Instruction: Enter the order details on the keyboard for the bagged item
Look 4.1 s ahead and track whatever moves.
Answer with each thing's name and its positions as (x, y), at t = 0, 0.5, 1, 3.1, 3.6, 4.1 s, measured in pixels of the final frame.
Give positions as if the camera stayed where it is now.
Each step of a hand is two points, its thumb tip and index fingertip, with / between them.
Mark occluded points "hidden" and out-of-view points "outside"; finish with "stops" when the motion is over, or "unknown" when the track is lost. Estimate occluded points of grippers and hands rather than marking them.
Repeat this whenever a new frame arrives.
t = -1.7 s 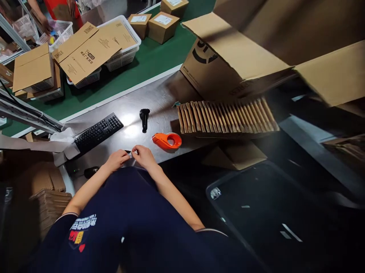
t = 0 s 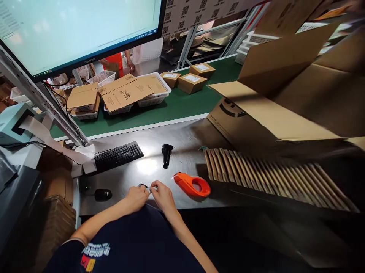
small clear plastic bag: (146, 190) (144, 193) (136, 188) (119, 181) stops
small white label slip: hidden (152, 190) (164, 174) (150, 187) hidden hidden
long white label backing strip: (60, 148) (60, 148) (60, 148) (60, 148) (41, 142) hidden
left hand: (145, 196)/(145, 196) (144, 199)/(146, 198) (137, 172)/(139, 170) (134, 190)/(135, 182) (93, 164)/(95, 166) (20, 118)/(9, 110)
right hand: (152, 187)/(151, 187) (161, 185)/(158, 185) (169, 177)/(165, 176) (155, 185)/(159, 182) (130, 176)/(130, 177) unknown

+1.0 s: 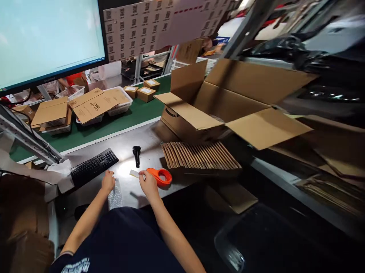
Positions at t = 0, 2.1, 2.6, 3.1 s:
small clear plastic bag: (115, 195) (98, 191) stops
small white label slip: (135, 174) (128, 189) hidden hidden
long white label backing strip: (37, 175) (37, 175) (3, 167) hidden
left hand: (114, 178)/(116, 176) (115, 197)/(115, 189) (70, 181)/(72, 182) outside
right hand: (140, 176)/(137, 176) (132, 187)/(135, 183) (108, 184)/(108, 185) unknown

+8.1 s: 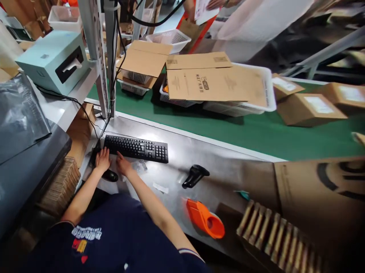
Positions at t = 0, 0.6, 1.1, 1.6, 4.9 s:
right hand: (118, 164)/(115, 163) (115, 155)/(111, 151) unknown

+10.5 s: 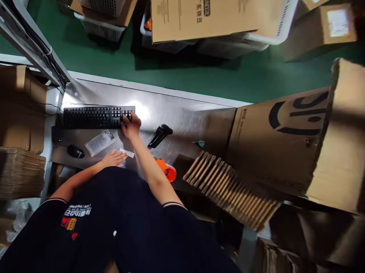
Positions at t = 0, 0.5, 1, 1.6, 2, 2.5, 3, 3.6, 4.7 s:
right hand: (122, 124)/(123, 117) (125, 122)/(127, 114) (126, 121)/(127, 115) (128, 128)/(134, 121) (132, 130)/(137, 124) (135, 139)/(137, 133) (131, 130)/(133, 123) (121, 124)/(122, 119) (132, 130)/(135, 126)

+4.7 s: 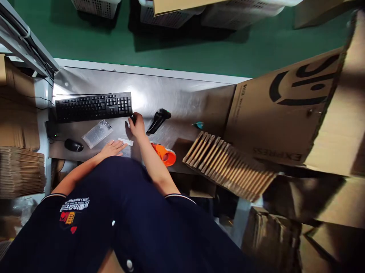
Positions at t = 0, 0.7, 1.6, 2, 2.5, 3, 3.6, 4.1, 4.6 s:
right hand: (129, 118)/(132, 113) (123, 113)/(122, 104) (123, 115)/(122, 106) (123, 114)/(123, 106) (124, 110)/(124, 101) (127, 114)/(129, 103) (123, 110)/(124, 102) (129, 117)/(128, 107) (123, 118)/(121, 110)

